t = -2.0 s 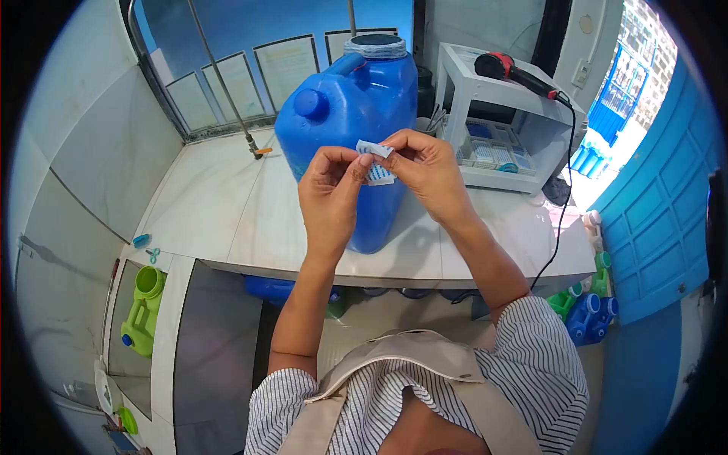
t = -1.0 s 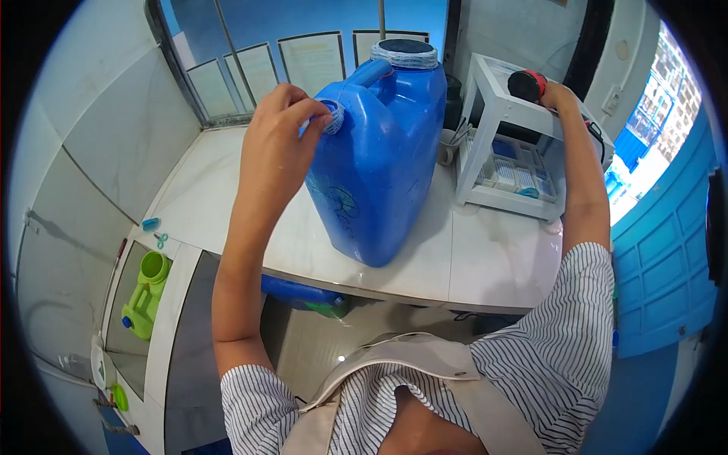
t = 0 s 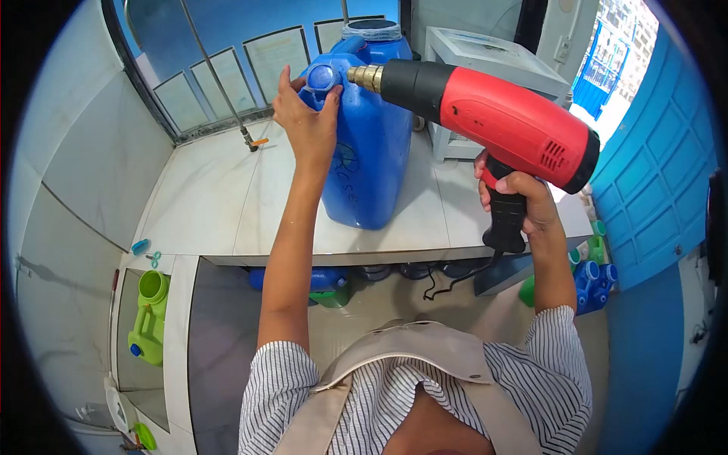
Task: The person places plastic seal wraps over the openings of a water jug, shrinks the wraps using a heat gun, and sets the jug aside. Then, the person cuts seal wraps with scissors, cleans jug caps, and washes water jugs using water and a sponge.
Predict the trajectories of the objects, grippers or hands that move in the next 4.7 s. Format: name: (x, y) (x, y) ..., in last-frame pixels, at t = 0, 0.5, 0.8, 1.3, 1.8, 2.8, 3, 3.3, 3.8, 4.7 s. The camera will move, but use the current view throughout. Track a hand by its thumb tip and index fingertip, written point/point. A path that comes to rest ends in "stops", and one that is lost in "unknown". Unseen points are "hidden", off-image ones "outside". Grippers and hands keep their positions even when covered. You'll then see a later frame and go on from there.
blue water jug with black lid: (364, 131) (364, 131) (364, 131) (364, 131) (361, 116) (354, 133) (341, 146) (338, 153) (337, 188) (444, 353)
red and black heat gun: (500, 123) (477, 107) (474, 121) (502, 74) (493, 37) (500, 50) stops
left hand: (342, 91)/(290, 70) (324, 111)/(274, 91) (323, 120)/(273, 93) (320, 103)/(276, 80) (369, 53)/(341, 50) (321, 63)/(334, 55) (311, 71)/(312, 67) (303, 71)/(299, 65) (288, 97)/(299, 68) (454, 366)/(447, 356)
right hand: (505, 183)/(486, 164) (483, 176)/(466, 157) (477, 189)/(462, 168) (509, 129)/(486, 114) (506, 50)/(504, 45) (447, 140)/(433, 145) (428, 146)/(415, 152) (423, 168)/(406, 170) (438, 227)/(423, 237) (504, 355)/(497, 353)

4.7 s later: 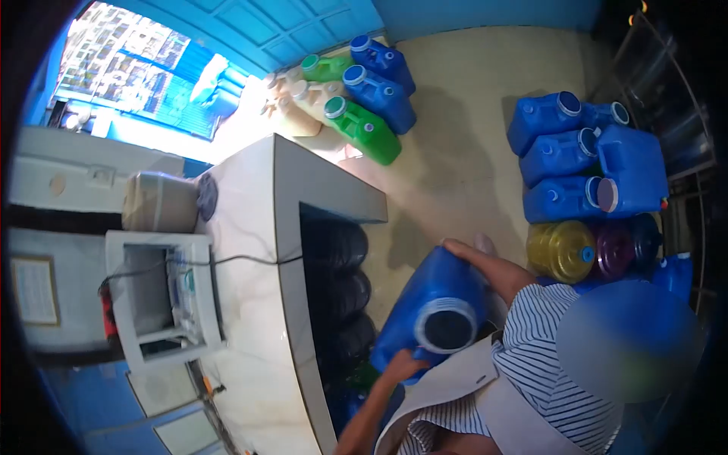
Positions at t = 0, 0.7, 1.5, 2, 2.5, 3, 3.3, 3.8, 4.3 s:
blue water jug with black lid: (432, 315) (446, 242) (443, 98) (429, 68) (430, 75) (430, 75) hidden hidden hidden
left hand: (426, 363)/(416, 363) (455, 233)/(455, 238) (446, 83)/(447, 86) (429, 50)/(429, 57) (383, 137)/(384, 141) (397, 416)/(396, 409) outside unknown
right hand: (441, 241)/(439, 246) (557, 204)/(556, 204) (443, 110)/(452, 91) (427, 75)/(435, 60) (423, 108)/(427, 107) (383, 318)/(380, 314) outside outside outside

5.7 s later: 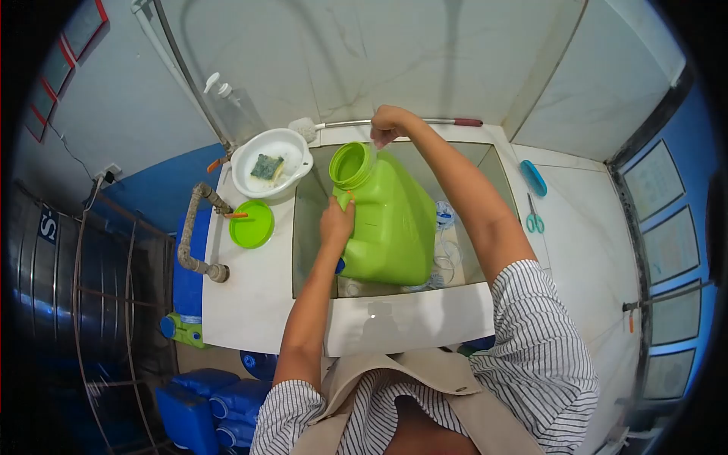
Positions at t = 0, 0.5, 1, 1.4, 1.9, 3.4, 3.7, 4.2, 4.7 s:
lime green jug with small dark blue cap: (384, 218) (402, 207) (397, 212) (382, 196) (290, 161) (316, 182) (281, 149) (388, 152) (477, 139)
left hand: (352, 202)/(336, 200) (386, 166)/(370, 158) (367, 180)/(370, 197) (325, 240)/(335, 240) (225, 295)/(261, 277) (249, 293)/(271, 279) (211, 289)/(232, 270) (207, 138)/(239, 98) (222, 73)/(260, 63)
right hand: (375, 132)/(370, 136) (370, 124)/(365, 129) (374, 184)/(369, 170) (358, 149)/(353, 119) (290, 19)/(328, 7) (309, 55)/(334, 37) (283, 15)/(316, 5) (471, 153)/(456, 150) (460, 189)/(446, 183)

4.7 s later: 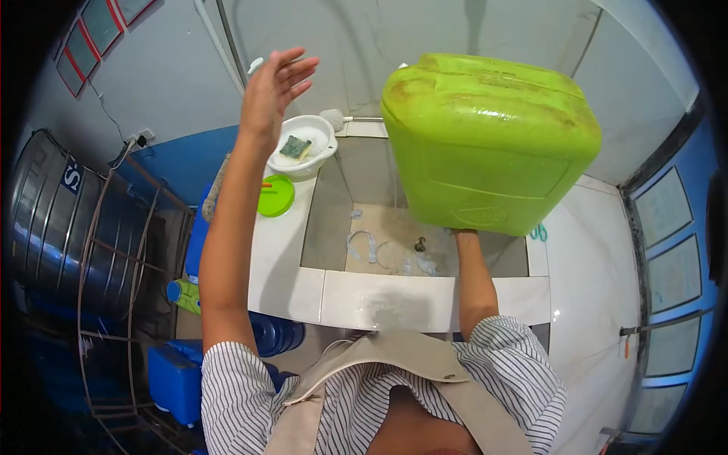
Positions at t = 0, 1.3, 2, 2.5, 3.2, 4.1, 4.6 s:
lime green jug with small dark blue cap: (487, 142) (477, 158) (488, 157) (478, 158) (462, 139) (613, 267) (639, 397)
left hand: (275, 53)/(304, 51) (237, 161)/(236, 165) (244, 166)/(235, 163) (270, 187)/(263, 177) (322, 146)/(343, 134) (565, 364)/(572, 295) outside/(606, 425)
right hand: (467, 186)/(454, 180) (463, 196)/(452, 189) (464, 197)/(452, 190) (463, 196)/(451, 189) (489, 191)/(477, 180) (612, 351)/(613, 332) outside/(606, 448)

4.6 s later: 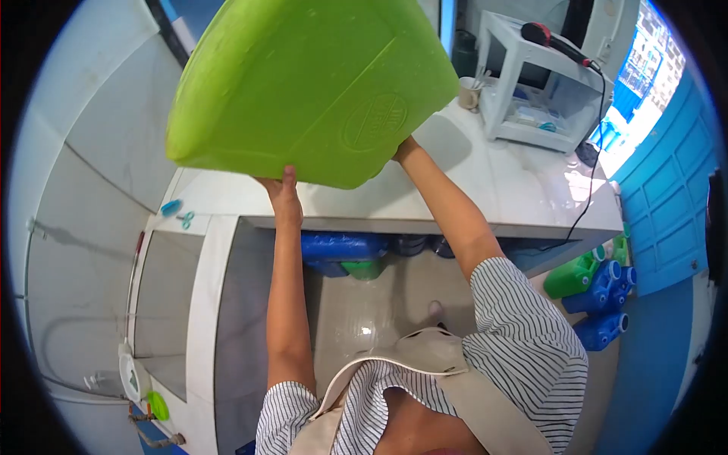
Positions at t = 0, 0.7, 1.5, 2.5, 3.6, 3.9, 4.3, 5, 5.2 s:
lime green jug with small dark blue cap: (313, 85) (401, 71) (410, 77) (411, 90) stops
round lime green jug lid: (157, 405) (157, 405) (157, 405) (157, 405) (137, 321) (120, 311) (114, 306) (124, 321) (134, 322)
left hand: (290, 165)/(251, 155) (405, 117)/(431, 107) (437, 122)/(472, 122) (212, 300)/(222, 288) (126, 323)/(128, 320) (122, 317)/(122, 314) (120, 325)/(116, 320) (132, 330)/(130, 327) (130, 318)/(133, 317)
right hand: (386, 107)/(368, 107) outside/(444, 18) (446, 69)/(433, 73) (270, 257)/(264, 255) (109, 314)/(110, 317) (106, 313)/(109, 315) (128, 311)/(127, 315) (118, 313)/(119, 315) (111, 314)/(113, 317)

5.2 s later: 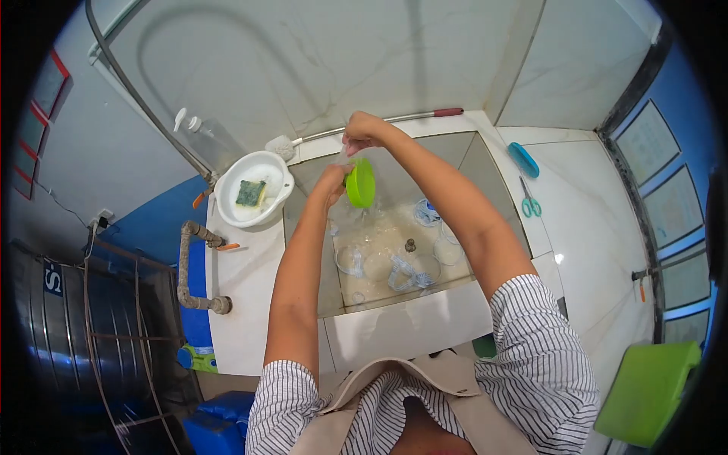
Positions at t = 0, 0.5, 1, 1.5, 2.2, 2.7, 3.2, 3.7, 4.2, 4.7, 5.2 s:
round lime green jug lid: (361, 183) (398, 220) (610, 370) (610, 381) stops
lime green jug with large blue lid: (198, 358) (198, 358) (198, 358) (198, 358) (198, 358) (206, 370) (223, 391) (133, 413) (155, 265) (454, 235) (469, 249)
teal-handled scissors: (529, 201) (529, 201) (529, 201) (529, 201) (529, 201) (529, 201) (529, 201) (529, 201) (529, 200) (544, 198) (488, 206)
left hand: (355, 164)/(358, 168) (381, 186)/(391, 194) (425, 251)/(425, 251) (468, 320)/(472, 298) (226, 440)/(224, 437) (208, 372)/(201, 374) (219, 396)/(221, 397) outside unknown
right hand: (346, 136)/(343, 141) (401, 195)/(398, 198) (603, 365)/(602, 364) (517, 315)/(513, 300) (204, 428)/(197, 421) (187, 352)/(181, 339) (178, 373)/(170, 360) (244, 342)/(237, 320) (537, 213)/(537, 211) (549, 212)/(553, 212) (498, 228)/(500, 219)

